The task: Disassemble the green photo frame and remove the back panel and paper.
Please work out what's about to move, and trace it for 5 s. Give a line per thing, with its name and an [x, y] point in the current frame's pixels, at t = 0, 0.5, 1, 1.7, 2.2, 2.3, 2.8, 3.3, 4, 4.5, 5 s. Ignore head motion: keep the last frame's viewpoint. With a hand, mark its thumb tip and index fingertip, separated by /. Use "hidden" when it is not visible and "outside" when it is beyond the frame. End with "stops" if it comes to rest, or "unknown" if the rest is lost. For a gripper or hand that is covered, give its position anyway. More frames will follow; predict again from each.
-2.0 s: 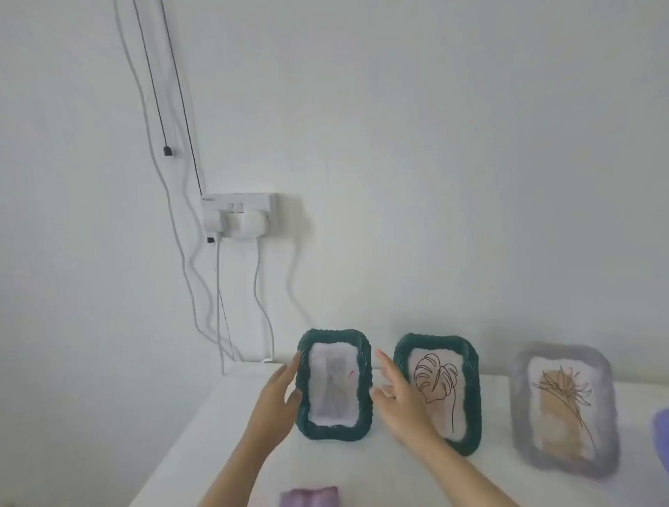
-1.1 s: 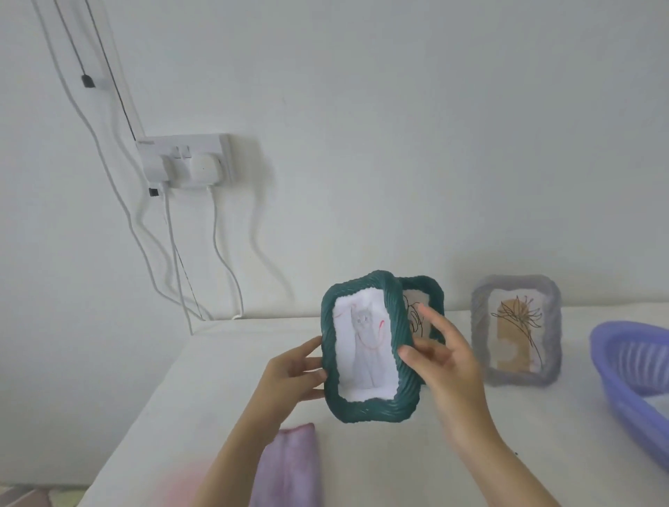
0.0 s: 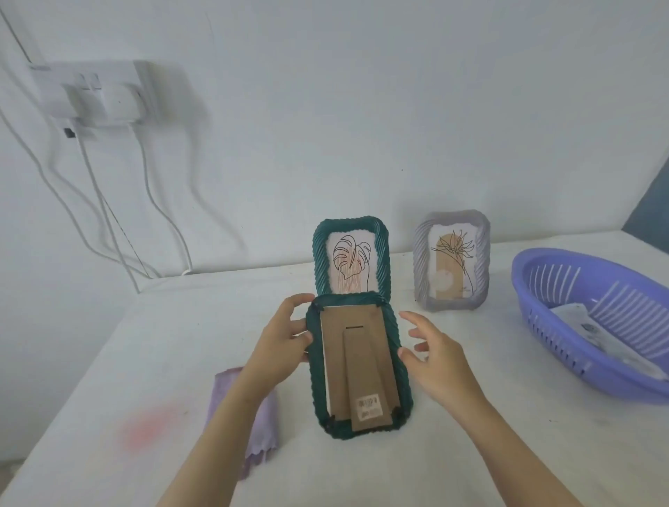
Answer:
green photo frame: [359, 364] [377, 392] stops
brown cardboard back panel: [359, 364] [375, 390] [375, 390] [375, 390] [375, 390] [375, 390] [375, 390] [375, 390] [375, 390] [375, 390] [375, 383]
left hand: [304, 335]/[319, 301] [325, 359]/[322, 326] [374, 397]/[339, 337] [378, 402]/[340, 330] [368, 418]/[341, 351] [370, 448]/[350, 381] [359, 452]/[352, 433] [357, 450]/[358, 453] [384, 464]/[352, 377] [380, 462]/[350, 371] [380, 460]/[353, 374]
right hand: [397, 346]/[397, 311] [419, 376]/[416, 345] [378, 380]/[397, 326] [379, 386]/[386, 327] [398, 394]/[396, 355] [408, 419]/[403, 383] [417, 457]/[413, 432] [416, 460]/[412, 439] [404, 402]/[403, 367] [403, 392]/[402, 361] [400, 382]/[399, 361]

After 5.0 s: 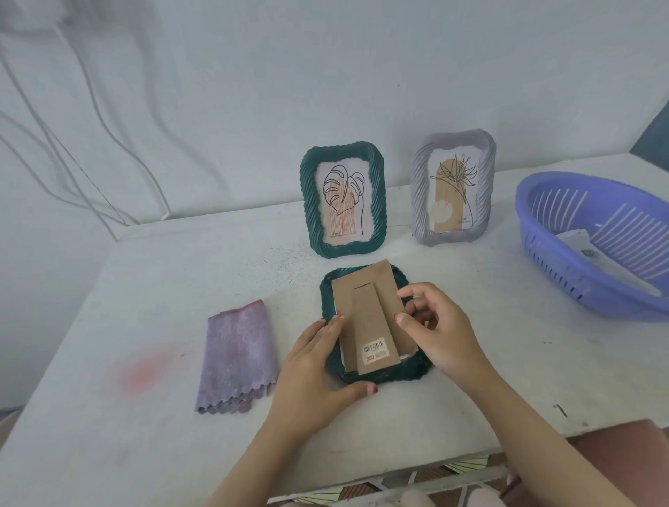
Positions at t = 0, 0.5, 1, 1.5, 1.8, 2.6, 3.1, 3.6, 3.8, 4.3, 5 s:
brown cardboard back panel: [372, 316] [371, 320] [371, 317] [370, 318] [370, 319] [371, 321] [374, 316] [403, 314] [445, 306] [447, 319] [467, 330]
left hand: [379, 386]/[349, 309] [378, 386]/[347, 309] [377, 386]/[347, 310] [378, 385]/[347, 309] [379, 387]/[347, 309] [377, 387]/[346, 309] [380, 385]/[345, 307] [379, 384]/[344, 308] [377, 380]/[343, 307] [354, 349]/[337, 304] [352, 353]/[337, 309]
right hand: [397, 314]/[397, 294] [398, 313]/[400, 288] [400, 308]/[397, 286] [398, 314]/[396, 285] [398, 314]/[395, 286] [392, 307]/[395, 285] [397, 305]/[403, 290] [433, 298]/[430, 281] [478, 300]/[471, 285] [477, 310]/[469, 289] [403, 319]/[397, 302]

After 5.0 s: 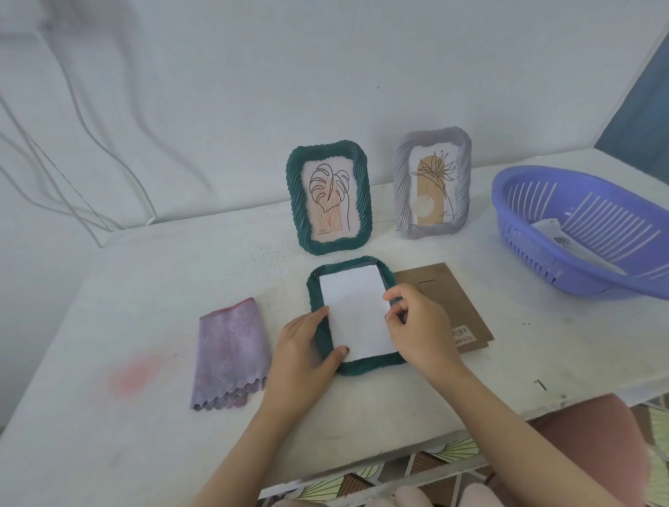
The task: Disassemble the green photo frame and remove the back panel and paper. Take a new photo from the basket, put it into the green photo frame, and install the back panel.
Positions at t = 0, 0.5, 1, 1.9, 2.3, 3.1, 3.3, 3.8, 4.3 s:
paper with cat drawing: [356, 313] [357, 306] [410, 264] [522, 253] [530, 262] [517, 265] stops
photo with gray rose print: [572, 246] [572, 246] [572, 246] [572, 246] [572, 246] [558, 248] [559, 247] [570, 228] [500, 194]
purple plastic basket: [581, 232] [581, 232] [581, 232] [625, 200] [610, 214] [578, 234] stops
left hand: [344, 343]/[328, 301] [344, 343]/[332, 301] [369, 294]/[374, 270] [497, 264]/[490, 249] [523, 262]/[510, 247] [544, 229]/[535, 204] [542, 228]/[533, 205] [542, 227]/[535, 205] [504, 203]/[488, 187]
right hand: [391, 308]/[385, 292] [395, 303]/[383, 292] [441, 277]/[426, 264] [584, 225]/[558, 218] [555, 252]/[533, 244] [599, 255]/[585, 233] [581, 263]/[595, 231] [616, 224]/[596, 217] [520, 229]/[514, 209]

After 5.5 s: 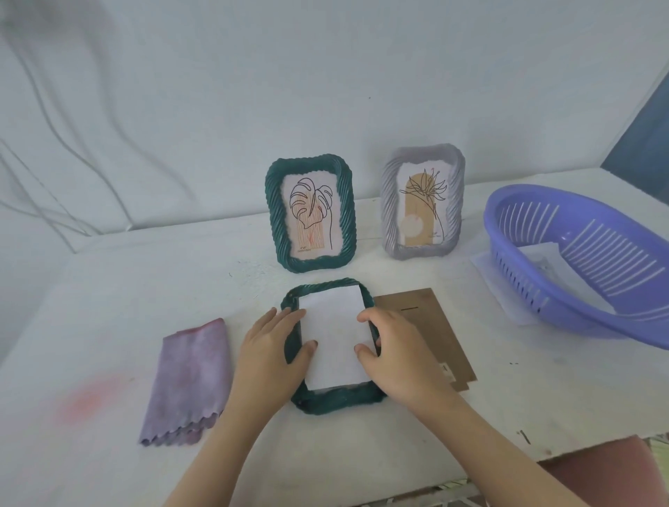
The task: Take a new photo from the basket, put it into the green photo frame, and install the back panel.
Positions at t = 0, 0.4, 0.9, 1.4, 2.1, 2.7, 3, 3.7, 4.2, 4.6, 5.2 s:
photo with gray rose print: [337, 337] [335, 337] [335, 333] [328, 338] [329, 338] [331, 341] [330, 339] [329, 341] [331, 342] [334, 348] [334, 350]
left hand: [313, 338]/[302, 307] [312, 350]/[303, 313] [303, 338]/[306, 315] [294, 339]/[301, 324] [297, 343]/[305, 325] [300, 339]/[304, 327] [299, 335]/[303, 325] [298, 337]/[304, 326] [301, 342]/[306, 330] [305, 344]/[307, 323] [315, 354]/[306, 312]
right hand: [356, 335]/[355, 305] [362, 329]/[355, 310] [370, 322]/[358, 305] [362, 325]/[351, 312] [366, 325]/[355, 310] [367, 324]/[357, 314] [368, 323]/[357, 313] [365, 324]/[356, 315] [368, 326]/[358, 314] [365, 332]/[355, 310] [350, 331]/[351, 296]

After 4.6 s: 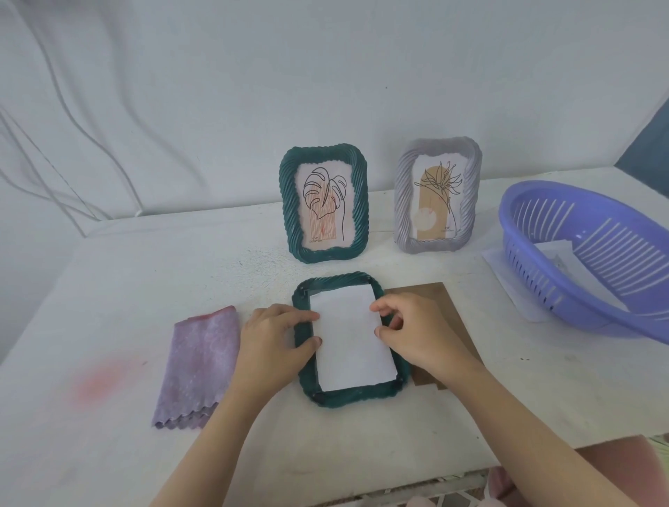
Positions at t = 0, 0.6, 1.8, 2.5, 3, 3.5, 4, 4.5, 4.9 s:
brown cardboard back panel: [450, 326] [450, 326] [442, 330] [366, 323] [352, 332] [352, 336] stops
photo with gray rose print: [352, 338] [353, 339] [318, 354] stops
left hand: [318, 334]/[319, 313] [328, 344]/[318, 302] [330, 355]/[320, 308] [343, 400]/[307, 303] [342, 403]/[310, 308] stops
right hand: [377, 324]/[368, 302] [363, 322]/[364, 287] [434, 309]/[435, 288] [368, 300]/[366, 280] [351, 307]/[353, 292] [352, 310]/[358, 290] [353, 306]/[366, 283] [343, 317]/[362, 286] [346, 320]/[366, 288]

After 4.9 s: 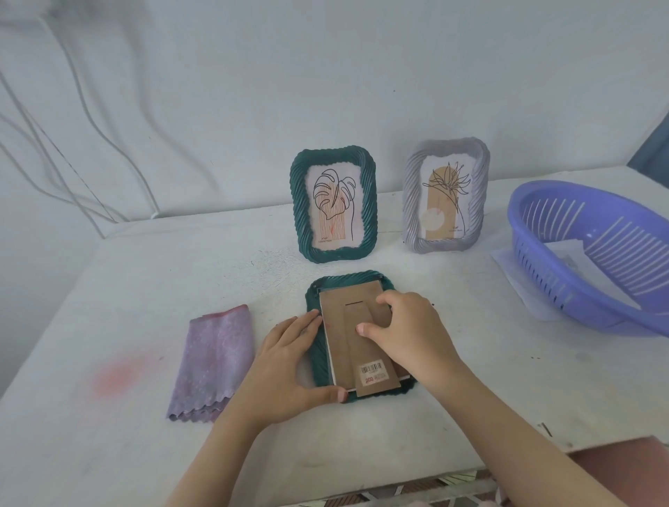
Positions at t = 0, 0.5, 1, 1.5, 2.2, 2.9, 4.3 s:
left hand: [352, 396]/[325, 306] [352, 394]/[327, 306] [353, 396]/[326, 306] [354, 410]/[325, 307] [354, 409]/[325, 308] [354, 405]/[325, 307] [338, 362]/[319, 305]
right hand: [355, 318]/[375, 287] [355, 315]/[377, 299] [358, 316]/[378, 297] [379, 306]/[377, 289] [375, 307]/[380, 276] [377, 307]/[378, 285] [381, 305]/[374, 274]

